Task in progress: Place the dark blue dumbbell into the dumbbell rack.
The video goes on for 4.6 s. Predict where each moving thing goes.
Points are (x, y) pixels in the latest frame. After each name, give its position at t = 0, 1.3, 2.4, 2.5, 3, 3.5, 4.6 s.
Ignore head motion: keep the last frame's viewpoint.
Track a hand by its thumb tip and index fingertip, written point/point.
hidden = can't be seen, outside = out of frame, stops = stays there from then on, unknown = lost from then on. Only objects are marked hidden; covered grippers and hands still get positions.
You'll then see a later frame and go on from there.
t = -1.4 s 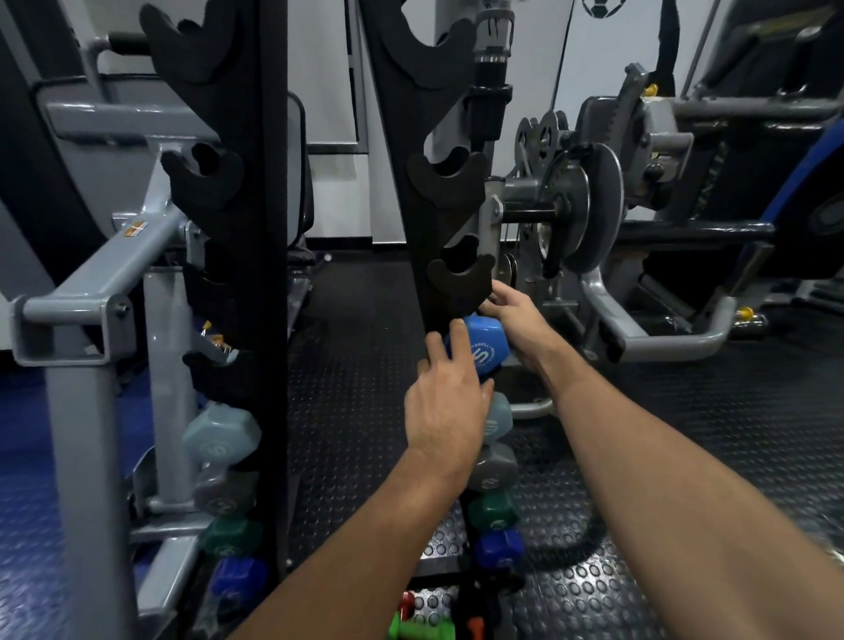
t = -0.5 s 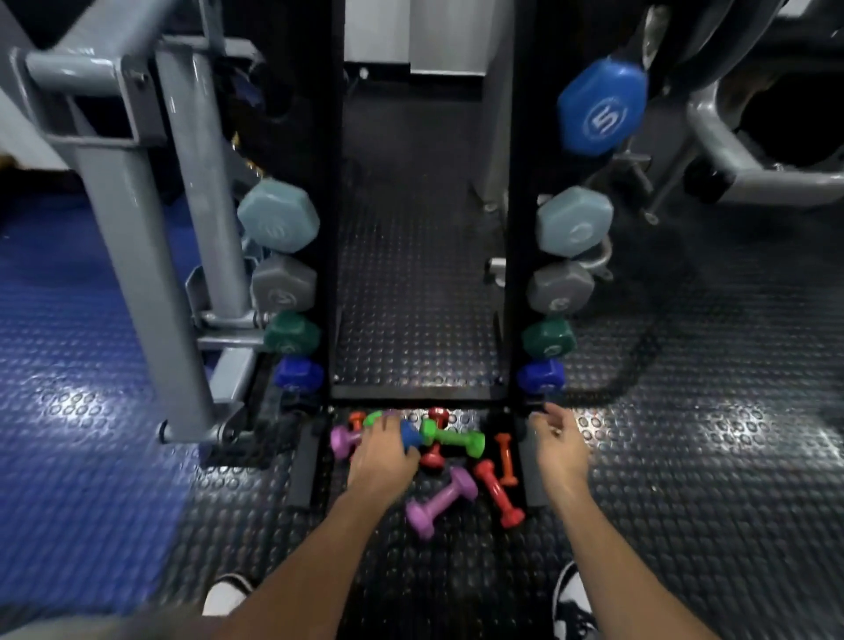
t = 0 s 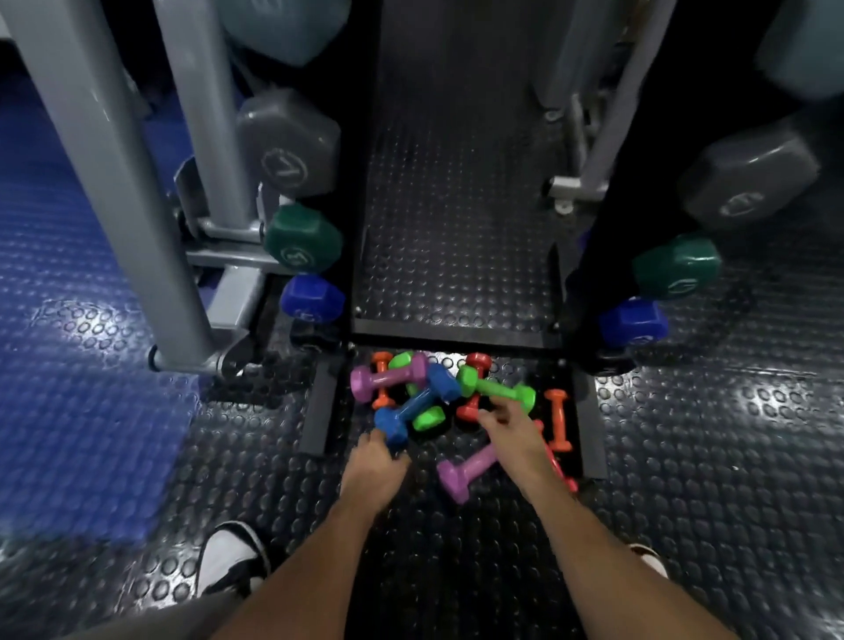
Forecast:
dark blue dumbbell: (417, 404) (400, 403) outside outside hidden hidden outside
left hand: (406, 456)/(389, 440) (385, 416)/(384, 418) (129, 158)/(115, 190) (65, 74)/(66, 117) outside outside outside
right hand: (479, 412)/(487, 400) (426, 401)/(432, 363) (243, 246)/(305, 201) (194, 188)/(282, 138) unknown

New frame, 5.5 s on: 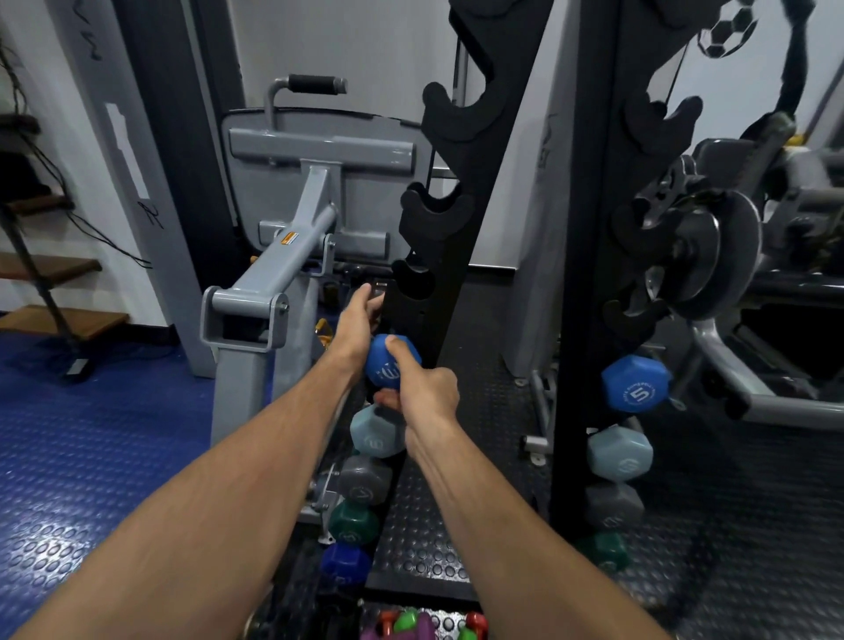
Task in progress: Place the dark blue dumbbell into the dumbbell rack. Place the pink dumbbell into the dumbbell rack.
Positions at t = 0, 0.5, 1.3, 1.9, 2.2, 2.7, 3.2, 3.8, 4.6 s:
pink dumbbell: outside outside outside outside outside outside outside outside (312, 503)
left hand: (371, 291)/(403, 308) (375, 284)/(404, 302) (398, 523)/(384, 493) outside outside outside outside outside (298, 452)/(288, 452)
right hand: (385, 340)/(398, 373) (391, 341)/(399, 377) (472, 557)/(477, 551) outside outside outside outside outside (361, 505)/(375, 491)

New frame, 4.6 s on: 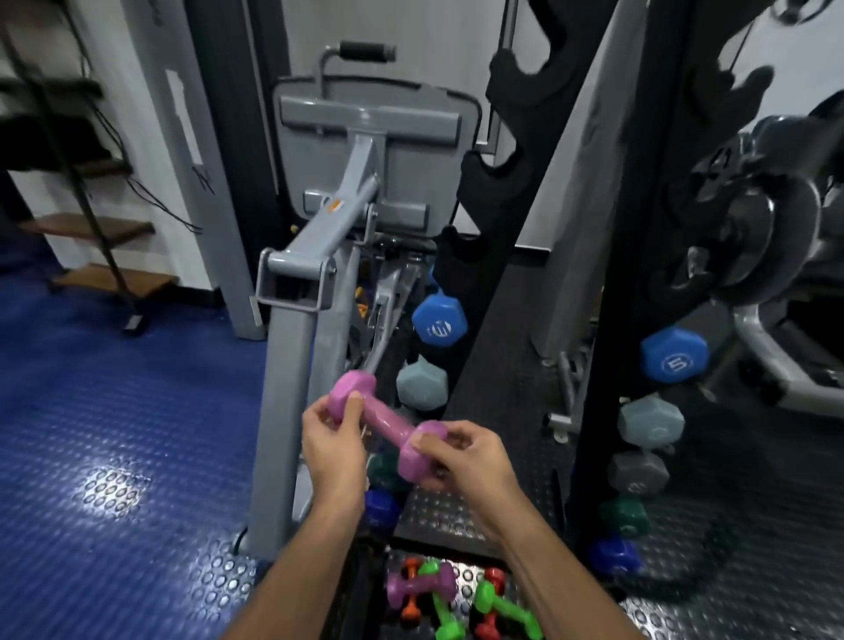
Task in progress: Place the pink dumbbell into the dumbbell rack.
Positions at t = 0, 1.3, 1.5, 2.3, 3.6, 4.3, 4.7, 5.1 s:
pink dumbbell: (386, 422) (441, 226) (447, 234) (451, 242) stops
left hand: (354, 396)/(343, 396) (428, 177)/(452, 212) (433, 173)/(457, 205) (434, 176)/(468, 209) (436, 182)/(464, 216) (431, 268)/(427, 252) (399, 439)/(389, 423) (397, 593)/(391, 589)
right hand: (411, 443)/(422, 434) (445, 220)/(454, 250) (457, 223)/(462, 257) (459, 228)/(461, 264) (459, 224)/(458, 257) (482, 297)/(482, 316) (483, 469)/(487, 473) (478, 595)/(482, 598)

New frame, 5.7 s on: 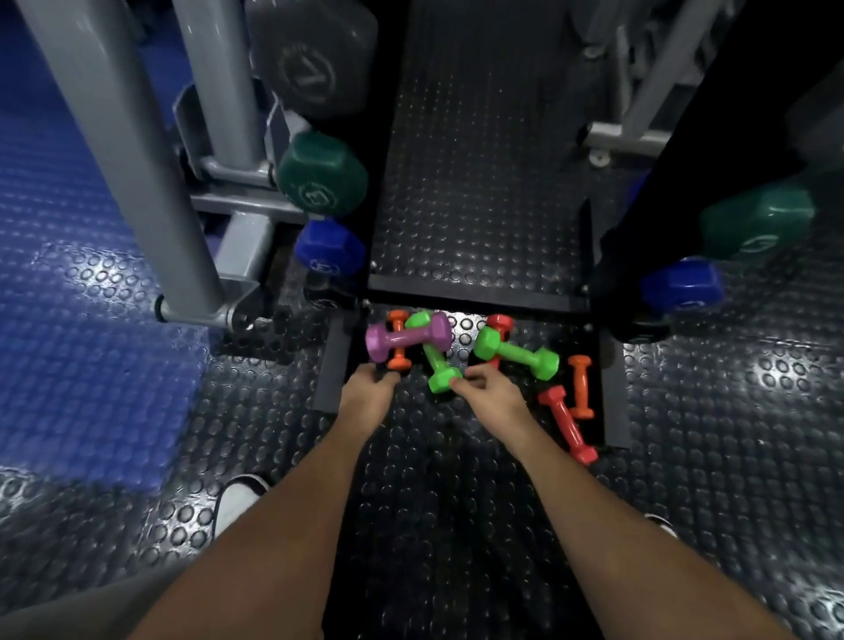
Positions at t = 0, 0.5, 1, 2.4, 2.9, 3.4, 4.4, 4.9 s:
left hand: (396, 370)/(387, 377) (393, 331)/(380, 337) (384, 330)/(379, 336) outside/(725, 168) unknown
right hand: (450, 377)/(461, 371) (427, 333)/(448, 309) (427, 335)/(438, 315) outside unknown

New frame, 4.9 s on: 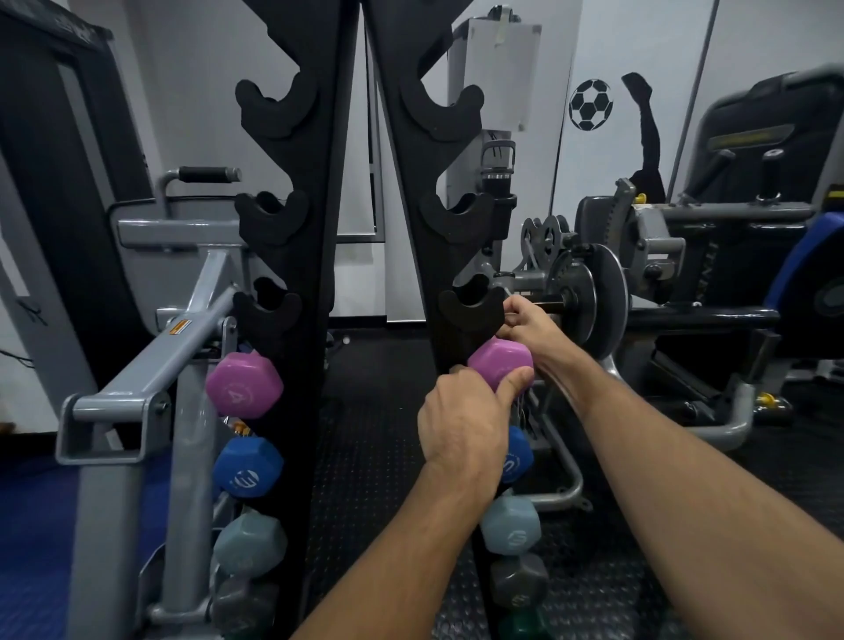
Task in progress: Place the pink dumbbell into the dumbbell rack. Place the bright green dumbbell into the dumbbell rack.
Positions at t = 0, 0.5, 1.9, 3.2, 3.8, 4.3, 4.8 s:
left hand: (529, 367)/(477, 387) (517, 406)/(496, 341) (506, 409)/(489, 348) outside outside outside outside
right hand: (494, 330)/(494, 321) (492, 334)/(488, 316) (495, 334)/(493, 320) outside outside outside outside

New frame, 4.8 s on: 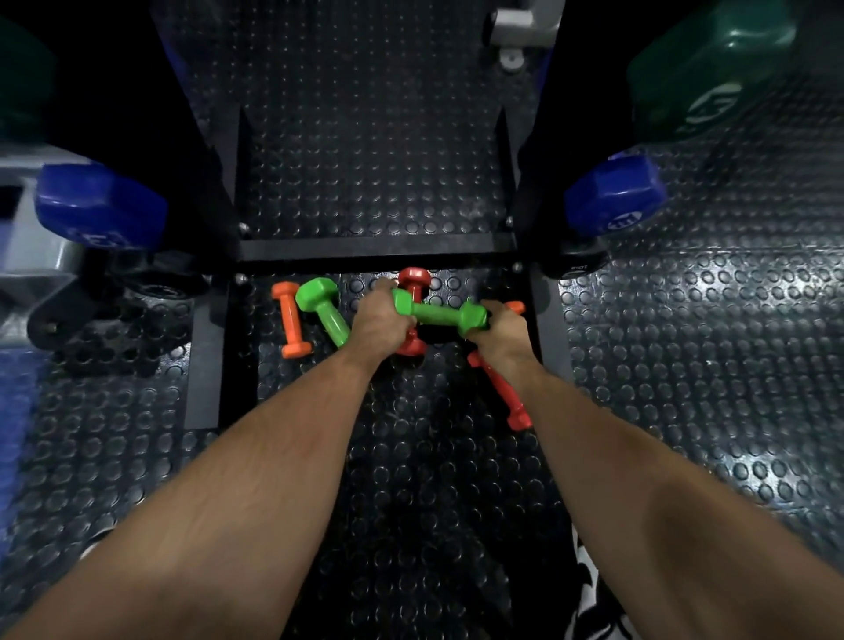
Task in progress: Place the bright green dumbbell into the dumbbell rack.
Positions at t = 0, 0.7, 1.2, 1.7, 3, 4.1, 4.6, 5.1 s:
bright green dumbbell: (439, 314) (416, 288) (393, 121) hidden hidden hidden hidden hidden
left hand: (410, 323)/(397, 291) (388, 315)/(348, 280) (292, 254)/(219, 153) unknown
right hand: (469, 331)/(474, 312) (471, 293)/(470, 256) (538, 179)/(546, 70) unknown

